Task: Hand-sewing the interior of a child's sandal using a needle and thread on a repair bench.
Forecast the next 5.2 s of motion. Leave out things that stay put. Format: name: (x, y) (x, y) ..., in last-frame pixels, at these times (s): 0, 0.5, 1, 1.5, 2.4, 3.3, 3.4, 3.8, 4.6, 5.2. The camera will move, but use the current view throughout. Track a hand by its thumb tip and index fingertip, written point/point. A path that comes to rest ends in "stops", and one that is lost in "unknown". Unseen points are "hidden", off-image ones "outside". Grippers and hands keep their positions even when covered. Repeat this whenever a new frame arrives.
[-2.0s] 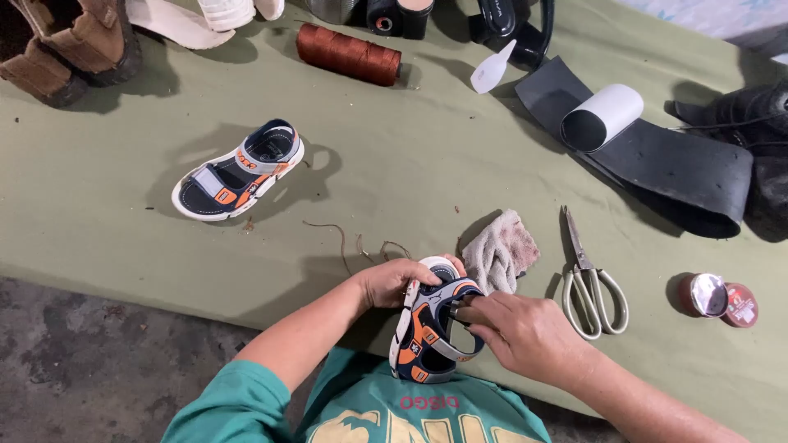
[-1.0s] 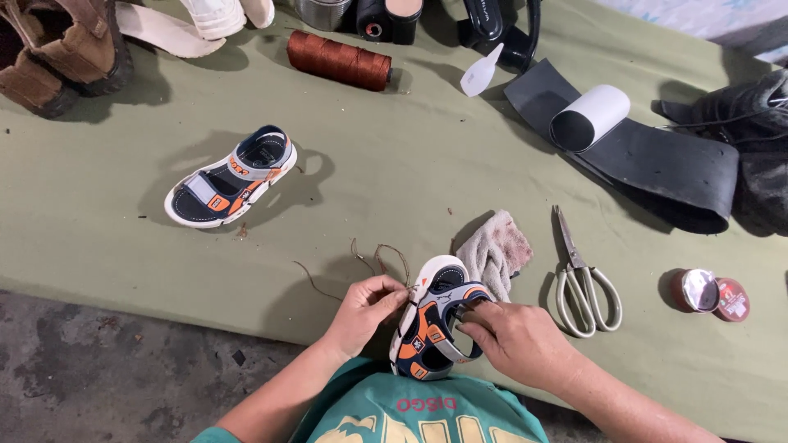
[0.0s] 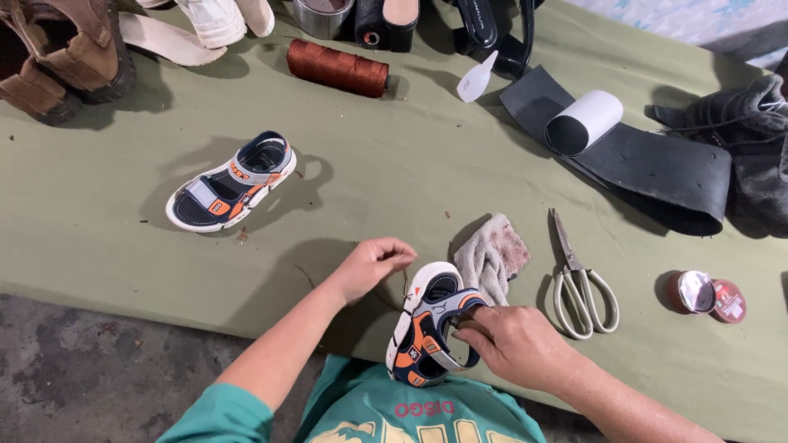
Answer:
navy and orange child's sandal: (430, 325) (429, 328) (436, 343) (440, 349) (440, 350) (413, 322) (413, 322) (417, 320) (428, 313) (429, 312)
wooden-handled sewing awl: (463, 320) hidden hidden hidden hidden (530, 360) (516, 366) (475, 354) (458, 334) (453, 333)
length of brown thread: (404, 273) (379, 247) stops
left hand: (412, 260)/(418, 259) (451, 291)/(469, 290) (444, 313)/(467, 311) (445, 321)/(469, 316) (440, 323)/(465, 317) (403, 276)/(436, 267) (405, 276)/(436, 266) (420, 268)/(443, 260) (414, 284)/(426, 258) (417, 288)/(429, 258)
right hand: (462, 333)/(483, 335) (462, 336)/(483, 338) (474, 359)/(502, 356) (481, 360)/(517, 380) (494, 372)/(502, 360) (541, 373)/(513, 355) (522, 376)/(509, 377) (488, 374)/(480, 344) (466, 354)/(466, 325) (461, 350)/(459, 321)

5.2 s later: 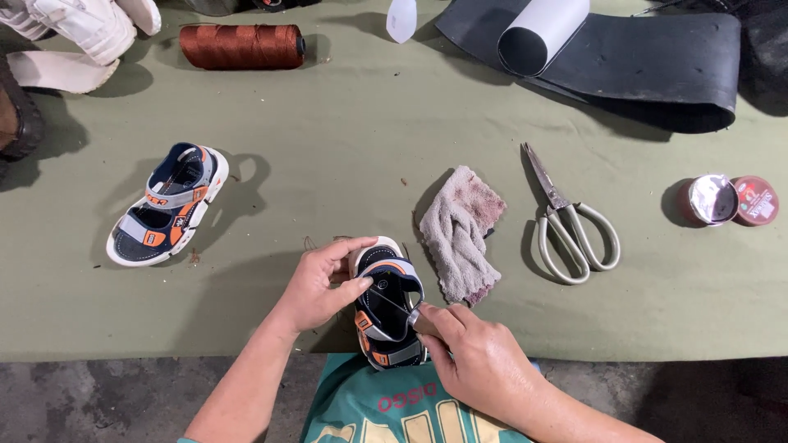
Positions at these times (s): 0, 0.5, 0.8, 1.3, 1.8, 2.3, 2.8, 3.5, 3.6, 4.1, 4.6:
wooden-handled sewing awl: (417, 320) (415, 318) (416, 318) (417, 319) (415, 318) (410, 318) (403, 316) (400, 323) (401, 321) (402, 321) (455, 314)
left hand: (369, 281)/(379, 244) (367, 281)/(377, 244) (368, 281)/(378, 244) (367, 283)/(378, 246) (366, 282)/(378, 246) (365, 281)/(378, 245) (360, 279)/(374, 246) (354, 287)/(366, 250) (357, 286)/(367, 250) (358, 289)/(368, 249) (351, 277)/(361, 239)
right hand: (428, 337)/(423, 306) (425, 336)/(422, 305) (425, 338)/(422, 305) (426, 338)/(423, 306) (425, 338)/(421, 307) (420, 336)/(417, 311) (420, 330)/(409, 313) (419, 343)/(406, 317) (420, 343)/(409, 317) (420, 339)/(409, 314) (464, 329)/(450, 306)

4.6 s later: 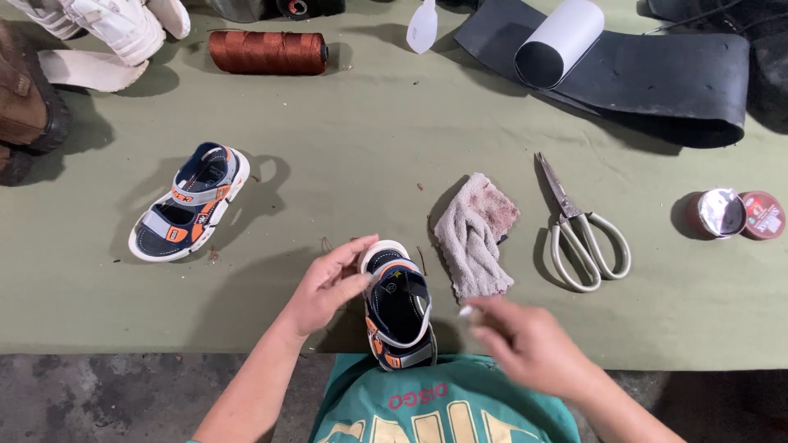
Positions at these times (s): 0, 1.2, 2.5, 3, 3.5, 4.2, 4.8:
wooden-handled sewing awl: (469, 316) (402, 337) (423, 275) stops
length of brown thread: hidden (337, 254) (354, 246) stops
left hand: (369, 277)/(379, 241) (257, 238)/(270, 253) (378, 287)/(376, 281) (378, 287)/(376, 281) (372, 293)/(362, 254) (380, 306)/(381, 247) (379, 299)/(380, 245)
right hand: (478, 331)/(465, 309) (423, 345)/(429, 335) (440, 284)/(432, 280) (434, 283)/(439, 288) (431, 278)/(440, 280) (430, 276)/(422, 265) (422, 280)/(418, 271)

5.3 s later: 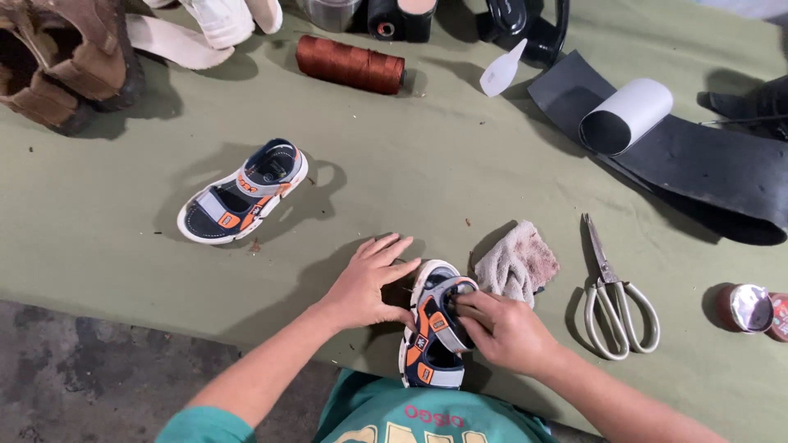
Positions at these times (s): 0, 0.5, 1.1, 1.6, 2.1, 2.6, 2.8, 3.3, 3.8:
navy and orange child's sandal: (433, 325) (458, 339) (442, 334) (446, 337) (439, 338) (434, 337) (436, 339) stops
wooden-handled sewing awl: (461, 305) (500, 335) (479, 323) (486, 330) (481, 329) (466, 333) stops
length of brown thread: (395, 265) (395, 265) (395, 268) (394, 271) (402, 269) (396, 272) (398, 273) (392, 293) (392, 293)
left hand: (416, 325)/(419, 262) (421, 312)/(432, 277) (403, 295)/(407, 301) (408, 302)/(400, 316) (393, 270)/(392, 275) (386, 245)/(383, 255) (372, 263)/(364, 271) (387, 281)/(397, 268) (426, 284)/(451, 266)
right hand: (465, 320)/(458, 304) (495, 345)/(492, 323) (481, 332)/(478, 323) (479, 335)/(484, 335) (469, 338)/(466, 330) (467, 341)/(473, 333) (470, 344)/(474, 333) stops

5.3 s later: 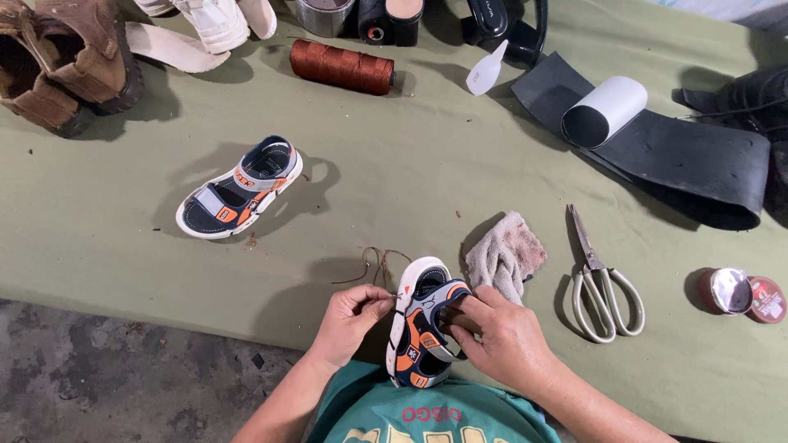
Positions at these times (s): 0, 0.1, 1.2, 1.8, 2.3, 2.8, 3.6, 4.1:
navy and orange child's sandal: (424, 324) (423, 324) (418, 331) (421, 344) (430, 352) (440, 358) (427, 331) (460, 319)
wooden-handled sewing awl: (453, 317) (453, 318) (447, 324) (454, 341) (460, 359) (478, 363) (465, 337) hidden
left hand: (391, 303)/(393, 303) (391, 302)/(395, 302) (390, 266)/(401, 271) (446, 316)/(450, 304) (434, 335)/(431, 319) (440, 326)/(448, 324) (394, 310)/(403, 299) (429, 297)/(438, 297)
right hand: (458, 329)/(461, 313) (457, 328)/(462, 314) (451, 334)/(453, 318) (455, 346)/(458, 332) (457, 370)/(488, 364) (473, 368)/(498, 379) (460, 346)/(462, 334) (488, 318)/(504, 308)

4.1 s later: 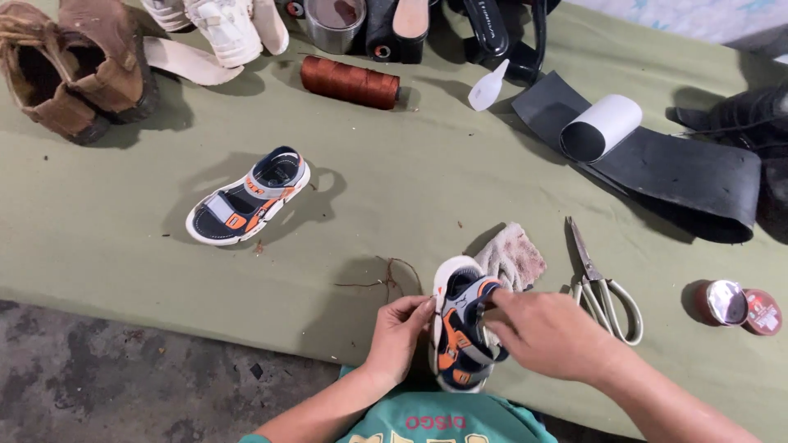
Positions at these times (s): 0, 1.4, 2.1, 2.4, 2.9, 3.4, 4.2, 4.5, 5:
wooden-handled sewing awl: hidden (490, 327) (479, 337) (483, 338) (492, 345) (492, 338) stops
length of brown thread: (390, 269) (399, 267) (400, 264) (401, 262) (401, 262) (400, 269) (398, 268) (398, 268) (425, 285)
left hand: (432, 303)/(441, 304) (432, 300)/(434, 305) (455, 267)/(462, 272) (484, 298)/(481, 298) (478, 289)/(497, 283) (433, 319)/(437, 309) (430, 313)/(435, 308) (427, 311)/(431, 311) (419, 285)/(428, 278)
right hand: (491, 324)/(506, 315) (491, 333)/(503, 338) (472, 344)/(498, 348) (476, 345)/(498, 349) (488, 355)/(504, 355) (488, 346)/(507, 353) stops

